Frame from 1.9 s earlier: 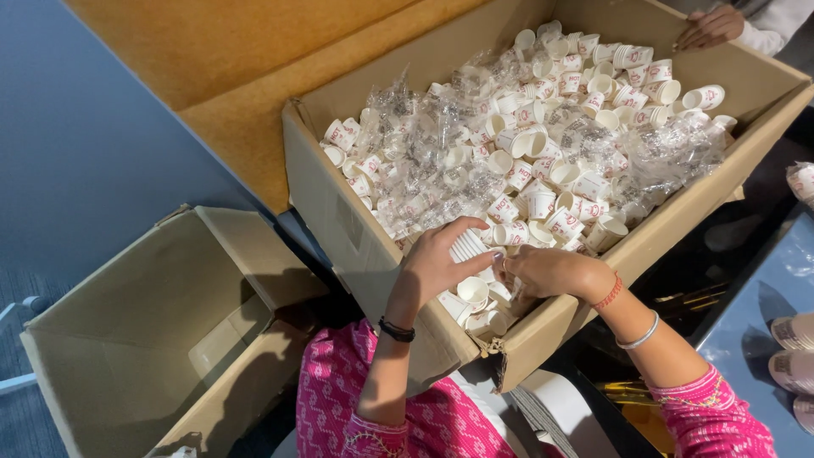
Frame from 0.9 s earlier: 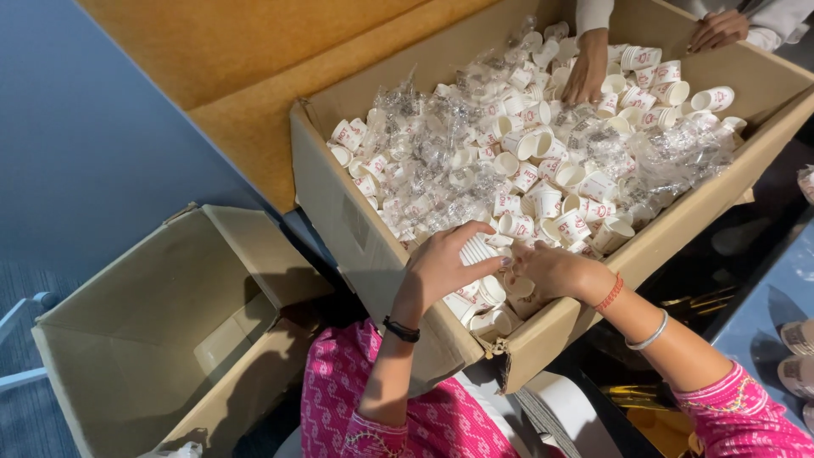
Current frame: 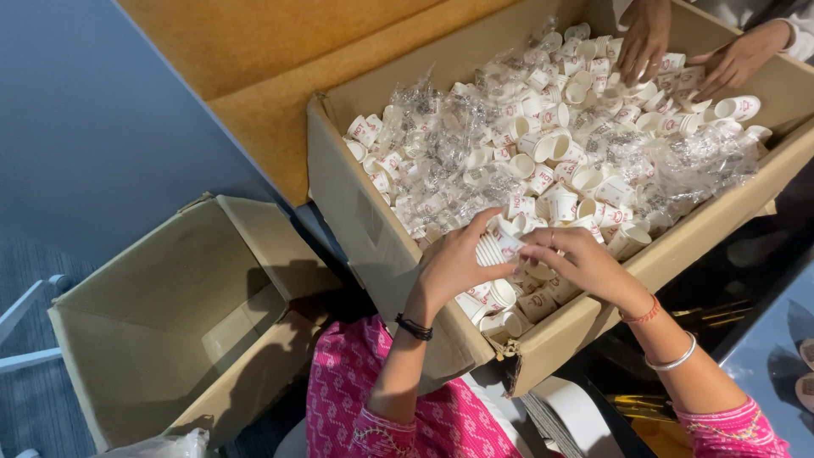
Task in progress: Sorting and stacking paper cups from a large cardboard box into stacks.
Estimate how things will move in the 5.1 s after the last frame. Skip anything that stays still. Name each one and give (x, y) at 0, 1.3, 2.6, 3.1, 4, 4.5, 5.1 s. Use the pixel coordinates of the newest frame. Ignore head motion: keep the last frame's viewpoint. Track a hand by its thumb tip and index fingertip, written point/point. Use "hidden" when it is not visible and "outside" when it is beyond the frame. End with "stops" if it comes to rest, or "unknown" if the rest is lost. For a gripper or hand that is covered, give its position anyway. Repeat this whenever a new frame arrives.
tall stack of paper cups: (490, 252) (495, 260) (488, 239) stops
left hand: (514, 269)/(499, 213) (515, 282)/(501, 250) (510, 247)/(477, 204) (514, 247)/(480, 219) (511, 248)/(480, 207) (511, 248)/(477, 189) (512, 245)/(481, 212)
right hand: (533, 246)/(526, 244) (548, 297)/(529, 258) (506, 190)/(496, 184) (508, 192)/(496, 184) (506, 187)/(500, 180) (497, 204)/(486, 201) (497, 231)/(487, 224)

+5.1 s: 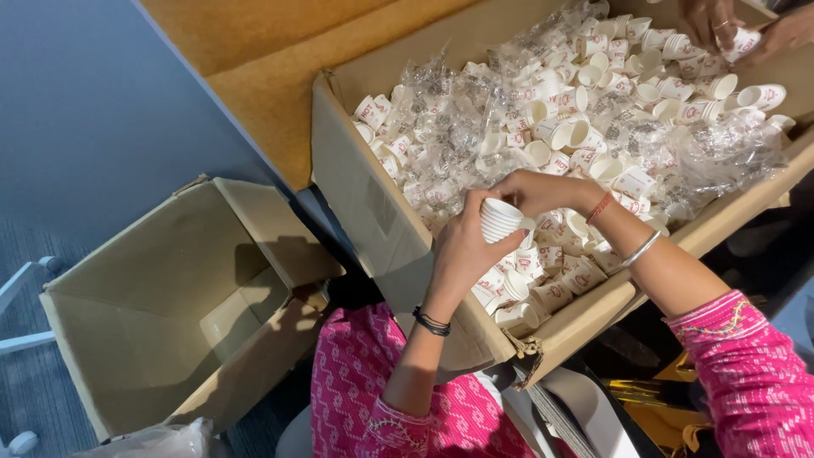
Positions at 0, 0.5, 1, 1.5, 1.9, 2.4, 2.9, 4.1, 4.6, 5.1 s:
tall stack of paper cups: (499, 221) (503, 224) (493, 215) (485, 211) (487, 209) (491, 210) (497, 211) (492, 208) stops
few nested paper cups: hidden (504, 177) (507, 164) (502, 166) (514, 147) (508, 175) (507, 191) hidden hidden hidden
white printed paper cup: hidden hidden hidden hidden hidden hidden hidden (503, 167) (503, 190) hidden
left hand: (524, 232)/(492, 197) (520, 235)/(495, 201) (514, 223)/(478, 160) (509, 215)/(471, 170) (509, 219)/(477, 173) (514, 225)/(485, 167) (518, 228)/(487, 163) (514, 224)/(478, 163) (513, 228)/(485, 171) (512, 229)/(473, 164)
right hand: (504, 217)/(495, 210) (529, 169)/(518, 169) (530, 155)/(518, 151) (527, 172)/(521, 166) (533, 151)/(531, 145) (529, 182)/(527, 172) (530, 202)/(523, 188) (526, 169)/(518, 166) (518, 174)/(510, 170) (511, 175)/(500, 159)

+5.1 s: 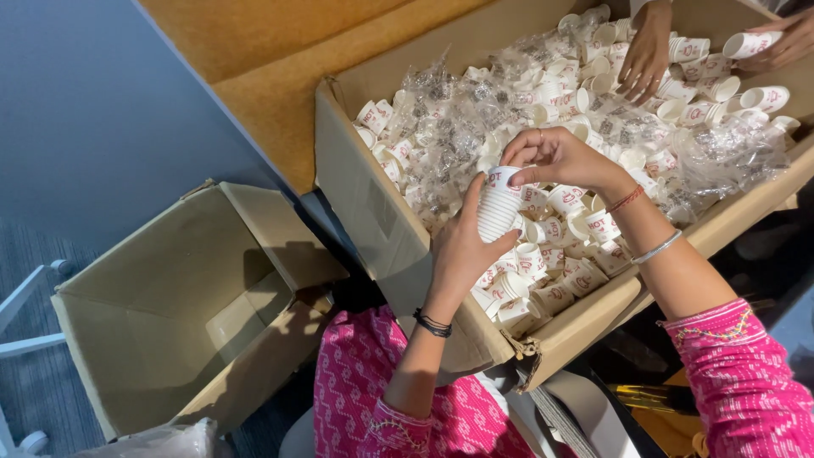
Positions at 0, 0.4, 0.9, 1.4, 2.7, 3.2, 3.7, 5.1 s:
tall stack of paper cups: (497, 210) (497, 218) (493, 215) (498, 217) (505, 226) (506, 224) (511, 225) (467, 202)
few nested paper cups: hidden hidden hidden (548, 165) (538, 193) (546, 178) (531, 213) hidden
left hand: (516, 235)/(477, 170) (513, 237)/(492, 179) (512, 231)/(484, 179) (515, 235)/(489, 181) (510, 255)/(500, 187) (508, 253)/(503, 189) (513, 253)/(501, 176) (486, 222)/(452, 165)
right hand: (515, 180)/(504, 165) (510, 172)/(494, 172) (517, 282)/(501, 274) (555, 149)/(545, 143) (539, 172)/(535, 169) (542, 158)/(538, 159) (523, 204)/(507, 191) (478, 298)/(449, 271)

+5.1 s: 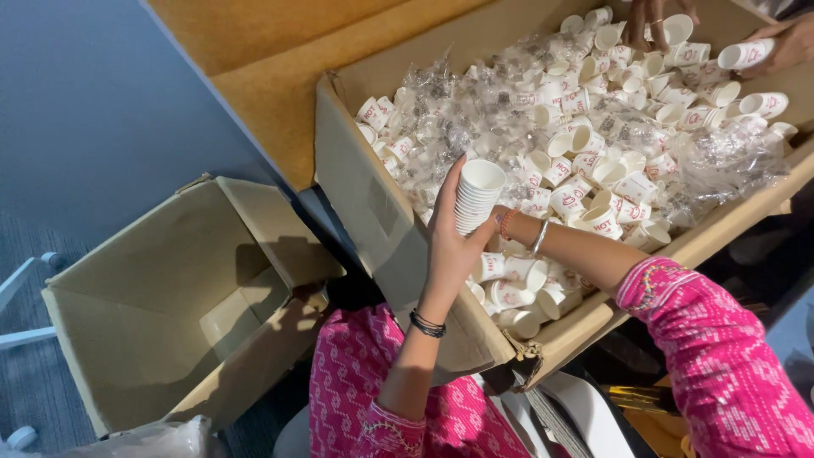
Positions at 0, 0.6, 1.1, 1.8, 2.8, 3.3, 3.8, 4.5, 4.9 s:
tall stack of paper cups: (476, 197) (488, 204) (490, 204) (529, 256) (521, 247) (528, 252) (530, 253) (530, 257) (535, 252)
white printed paper cup: hidden hidden (567, 245) (567, 248) (571, 227) hidden hidden hidden hidden
left hand: (494, 218)/(462, 160) (500, 226)/(481, 166) (512, 230)/(487, 176) (538, 288)/(537, 229) (529, 279)/(522, 229) (527, 283)/(524, 228) stops
right hand: (481, 295)/(452, 268) (532, 315)/(501, 297) (559, 273)/(554, 243) (575, 266)/(565, 248) (599, 251)/(613, 240) (569, 258)/(566, 251) (566, 268)/(577, 273) (602, 240)/(588, 231) (600, 221)/(580, 212)

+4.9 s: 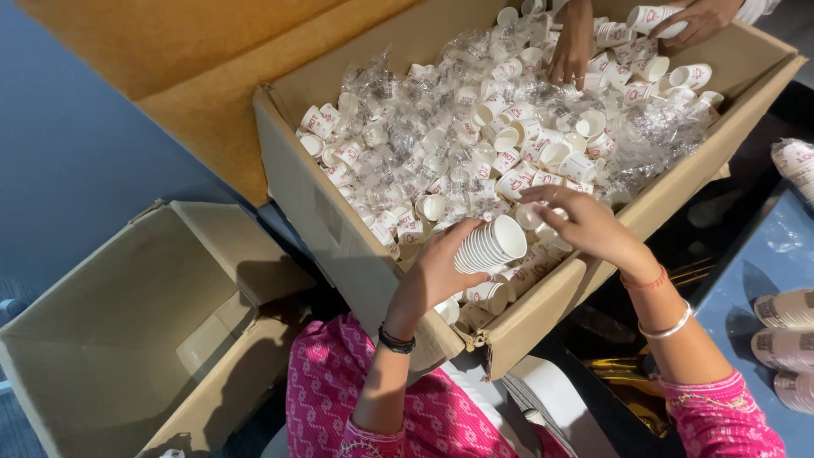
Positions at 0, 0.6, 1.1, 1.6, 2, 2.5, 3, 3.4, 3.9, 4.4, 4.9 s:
tall stack of paper cups: (488, 246) (489, 247) (486, 244) (487, 240) (486, 243) (491, 242) (490, 242) (494, 245) (515, 215) (521, 202) (520, 201)
few nested paper cups: hidden hidden (525, 206) (528, 212) (517, 223) (536, 206) (520, 224) (519, 233) hidden hidden hidden
clear plastic sleeve: hidden hidden hidden hidden hidden hidden hidden hidden hidden (371, 147) (436, 146)
left hand: (487, 275)/(480, 218) (485, 277)/(481, 220) (484, 274)/(480, 220) (484, 273)/(479, 219) (485, 273)/(480, 220) (485, 275)/(479, 222) (486, 273)/(479, 224) (487, 275)/(485, 222) (507, 248)/(517, 164) (369, 172)/(364, 153) (439, 152)/(424, 164)
right hand: (547, 207)/(528, 201) (538, 239)/(537, 233) (539, 214)/(530, 206) (561, 219)/(588, 209) (559, 237)/(556, 221) (559, 224)/(568, 208) (552, 237)/(544, 225) (527, 235)/(515, 185) (540, 204)/(496, 205) (556, 192)/(513, 183) (559, 192)/(511, 177)

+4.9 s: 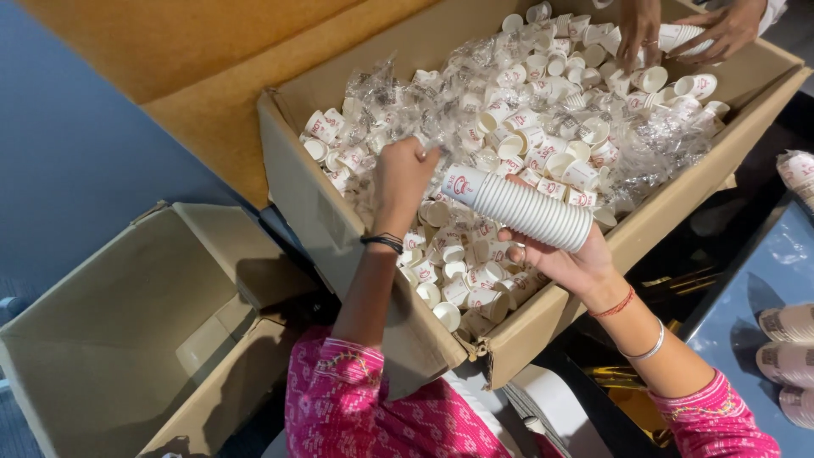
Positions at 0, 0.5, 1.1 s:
clear plastic sleeve: (435, 150) (440, 131) (432, 105)
left hand: (438, 156)/(423, 167) (448, 156)/(447, 144) (449, 161)/(449, 152)
right hand: (556, 199)/(509, 183) (557, 202)/(521, 180) (539, 213)/(517, 172)

